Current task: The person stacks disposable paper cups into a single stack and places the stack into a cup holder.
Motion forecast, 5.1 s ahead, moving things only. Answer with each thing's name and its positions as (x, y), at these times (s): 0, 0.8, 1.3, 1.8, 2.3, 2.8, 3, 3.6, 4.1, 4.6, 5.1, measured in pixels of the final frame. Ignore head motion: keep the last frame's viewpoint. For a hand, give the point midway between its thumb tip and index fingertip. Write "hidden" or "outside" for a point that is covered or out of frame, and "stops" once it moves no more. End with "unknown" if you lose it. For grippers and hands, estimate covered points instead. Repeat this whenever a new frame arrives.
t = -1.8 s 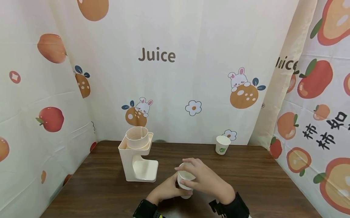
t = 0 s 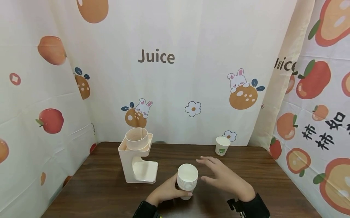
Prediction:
white paper cup with green logo: (222, 146) (222, 146) (222, 146) (221, 146) (221, 146) (221, 145) (221, 146) (221, 149) (220, 150) (214, 151) (210, 153)
right hand: (200, 171) (214, 159) (218, 151) (220, 144) (218, 141) (218, 141) (218, 141) (217, 143) (216, 145) (211, 145) (207, 150)

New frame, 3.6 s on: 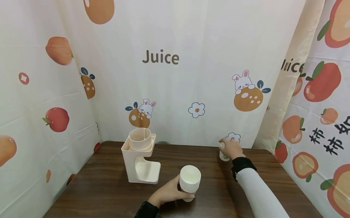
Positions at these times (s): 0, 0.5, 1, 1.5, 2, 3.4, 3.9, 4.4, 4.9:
white paper cup with green logo: (225, 151) (224, 152) (218, 153) (213, 155) (209, 157) (195, 165) (191, 170) (189, 175) (189, 176)
right hand: (220, 145) (219, 147) (215, 147) (210, 152) (206, 154) (190, 167) (184, 175) (182, 179) (182, 180)

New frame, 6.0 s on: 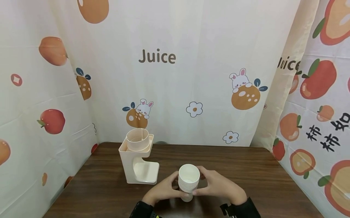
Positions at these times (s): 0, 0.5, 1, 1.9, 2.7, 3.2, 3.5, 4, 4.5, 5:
stack of white paper cups: (188, 182) (188, 181) (188, 179) (189, 170) (181, 162) (167, 151) (159, 142) (147, 128) (140, 118) (137, 122)
left hand: (187, 185) (185, 186) (184, 182) (185, 172) (177, 164) (162, 155) (154, 146) (143, 132) (135, 122) (133, 128)
right hand: (192, 182) (191, 185) (191, 182) (192, 174) (185, 164) (172, 151) (164, 142) (153, 128) (146, 120) (141, 126)

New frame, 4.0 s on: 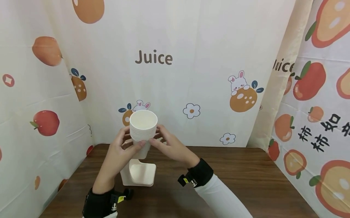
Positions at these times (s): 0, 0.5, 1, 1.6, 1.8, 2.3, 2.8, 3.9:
stack of white paper cups: (143, 132) (136, 121) (133, 125) (133, 128) (134, 129) (133, 130) stops
left hand: (139, 135) (131, 125) (129, 130) (128, 134) (129, 134) (128, 135) (126, 131) (129, 134)
right hand: (149, 132) (142, 123) (137, 129) (137, 134) (137, 133) (138, 134) (137, 130) (139, 134)

